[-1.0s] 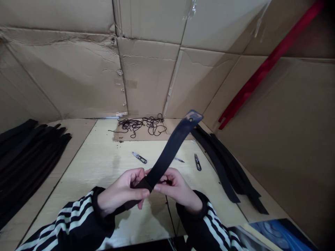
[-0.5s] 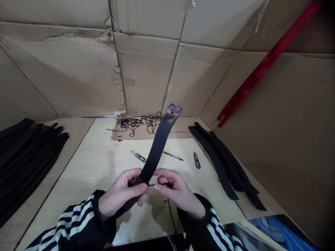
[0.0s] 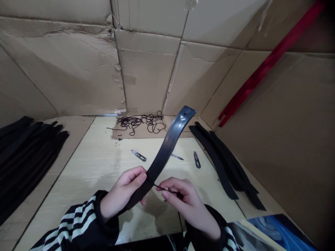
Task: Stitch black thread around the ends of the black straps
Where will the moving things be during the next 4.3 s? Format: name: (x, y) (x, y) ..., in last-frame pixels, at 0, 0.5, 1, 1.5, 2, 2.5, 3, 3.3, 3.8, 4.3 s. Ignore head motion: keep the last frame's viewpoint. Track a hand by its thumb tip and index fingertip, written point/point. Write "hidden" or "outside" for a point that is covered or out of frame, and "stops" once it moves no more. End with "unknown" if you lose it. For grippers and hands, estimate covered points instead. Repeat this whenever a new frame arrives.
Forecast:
curved black strap: (140, 193) (140, 197) (139, 201) (145, 201) (143, 193) (144, 194) (146, 193) (147, 188) (128, 180) (123, 167)
long black thread: (170, 192) (172, 198) (173, 195) (166, 193) (156, 194) (153, 194) (154, 194) (156, 194) (184, 177) (207, 184)
left hand: (150, 171)/(147, 184) (151, 174)/(158, 186) (152, 176)/(150, 186) (148, 168)/(153, 176) (146, 159)/(150, 163) (149, 160)/(149, 165) (149, 161)/(149, 165) (142, 160)/(154, 169) (134, 162)/(138, 181) (126, 162)/(125, 178)
right hand: (160, 191)/(157, 194) (163, 198)/(156, 196) (166, 193)/(160, 195) (158, 189)/(157, 195) (141, 207)/(148, 205) (144, 203)/(148, 217) (147, 201)/(152, 215) (147, 199)/(147, 209) (183, 174)/(187, 185) (219, 195)/(229, 207)

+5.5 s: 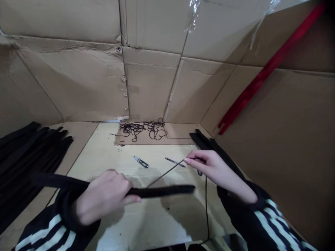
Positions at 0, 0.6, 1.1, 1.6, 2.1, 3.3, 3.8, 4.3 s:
curved black strap: (118, 190) (124, 148) (122, 200) (110, 188) (114, 171) (109, 190) (108, 176) (108, 186)
long black thread: (183, 160) (173, 172) (168, 171) (169, 163) (164, 172) (173, 153) (176, 173) (167, 173)
left hand: (140, 191)/(122, 193) (131, 157)/(121, 172) (127, 189)/(111, 197) (123, 181)/(109, 185) (124, 174)/(116, 179) (122, 192)/(113, 195) (119, 177)/(113, 184) (117, 190)/(112, 191)
right hand: (185, 164)/(189, 174) (172, 167)/(170, 177) (163, 174)/(169, 183) (166, 162)/(170, 172) (163, 173)/(164, 181) (175, 147)/(173, 156) (176, 174)/(172, 184) (166, 171)/(166, 179)

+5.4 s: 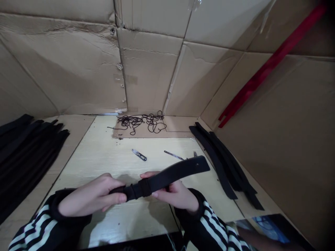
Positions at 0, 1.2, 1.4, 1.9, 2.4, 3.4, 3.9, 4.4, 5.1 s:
curved black strap: (126, 192) (138, 164) (144, 158) (151, 147) (150, 148) (142, 147) (142, 148) (140, 145) (135, 150)
long black thread: (171, 209) (158, 167) (163, 162) (168, 152) (167, 151) (166, 137) (172, 134) (159, 135) (148, 138)
left hand: (129, 194)/(119, 206) (140, 145)/(150, 153) (147, 139)/(157, 150) (163, 138)/(159, 139) (161, 136)/(153, 141) (145, 125)/(152, 134) (145, 126)/(150, 136) (142, 123)/(143, 131) (137, 123)/(135, 136)
right hand: (148, 194)/(138, 177) (145, 138)/(140, 143) (151, 132)/(147, 139) (158, 129)/(159, 139) (156, 129)/(156, 138) (156, 137)/(157, 139) (164, 133)/(164, 136) (154, 134)/(155, 139) (140, 137)/(142, 139)

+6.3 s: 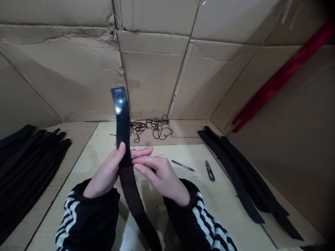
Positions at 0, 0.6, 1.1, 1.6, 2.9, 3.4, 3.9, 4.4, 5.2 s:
curved black strap: (129, 183) (133, 174) (159, 167) (167, 166) (162, 156) (157, 161) (168, 161) (175, 168) (171, 158)
long black thread: (135, 165) (138, 159) (177, 182) (177, 158) (191, 182) (176, 179) (181, 181) (194, 185) (195, 182)
left hand: (127, 138)/(151, 151) (117, 132)/(145, 138) (157, 145)/(166, 171) (163, 150)/(167, 174) (162, 151)/(156, 167) (153, 147)/(158, 169) (163, 152)/(159, 172) (170, 161)/(162, 179) (171, 163)/(167, 156)
right hand: (133, 165)/(126, 165) (138, 158)/(132, 159) (160, 148)/(159, 144) (162, 149)/(166, 149) (184, 145)/(190, 132) (168, 146)/(161, 137) (178, 145)/(175, 142) (183, 148)/(181, 151) (192, 140)/(195, 150)

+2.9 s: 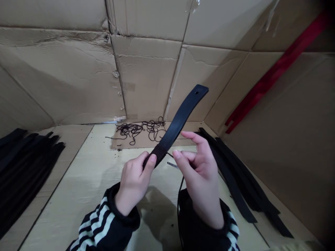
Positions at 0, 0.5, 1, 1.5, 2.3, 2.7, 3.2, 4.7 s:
curved black strap: (154, 158) (149, 164) (160, 163) (167, 170) (163, 160) (159, 163) (157, 159) (154, 165)
long black thread: (181, 184) (167, 181) (171, 183) (183, 187) (185, 183) (183, 180) (185, 181) (202, 174)
left hand: (155, 153)/(148, 169) (145, 149)/(151, 172) (155, 155)/(151, 174) (162, 163)/(154, 182) (163, 165)/(160, 159) (162, 172)/(157, 158) (154, 164)/(150, 155) (146, 161)/(147, 162)
right hand: (175, 147)/(180, 134) (159, 148)/(153, 139) (169, 147)/(166, 144) (173, 150)/(172, 153) (182, 142)/(185, 152) (188, 136)/(186, 146) (186, 140)/(182, 141) (204, 138)/(199, 142)

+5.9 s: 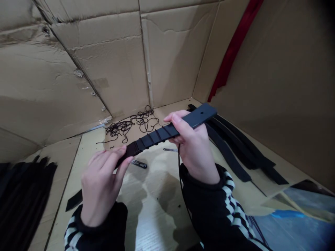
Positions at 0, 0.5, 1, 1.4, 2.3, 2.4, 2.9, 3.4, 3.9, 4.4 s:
curved black strap: (127, 153) (130, 157) (135, 162) (130, 164) (126, 176) (126, 179) (125, 178) (123, 184) (121, 188) (121, 187)
long black thread: (179, 157) (177, 154) (180, 153) (179, 153) (162, 177) (161, 178) (134, 158) (142, 157) (145, 165) (133, 159)
left hand: (130, 158)/(124, 157) (136, 158)/(132, 144) (143, 164)/(138, 153) (131, 154)/(131, 171) (124, 159)/(137, 155) (123, 157)/(140, 158) (117, 149)/(138, 163) (125, 155)/(132, 155) (120, 155)/(133, 161) (111, 150)/(138, 152)
right hand: (168, 116)/(167, 122) (182, 108)/(184, 120) (177, 110)/(176, 118) (167, 117)/(161, 113) (131, 174)/(124, 160) (135, 174)/(125, 161) (130, 160)/(129, 158) (142, 157)/(145, 162) (146, 166)/(149, 171) (134, 157)/(133, 157)

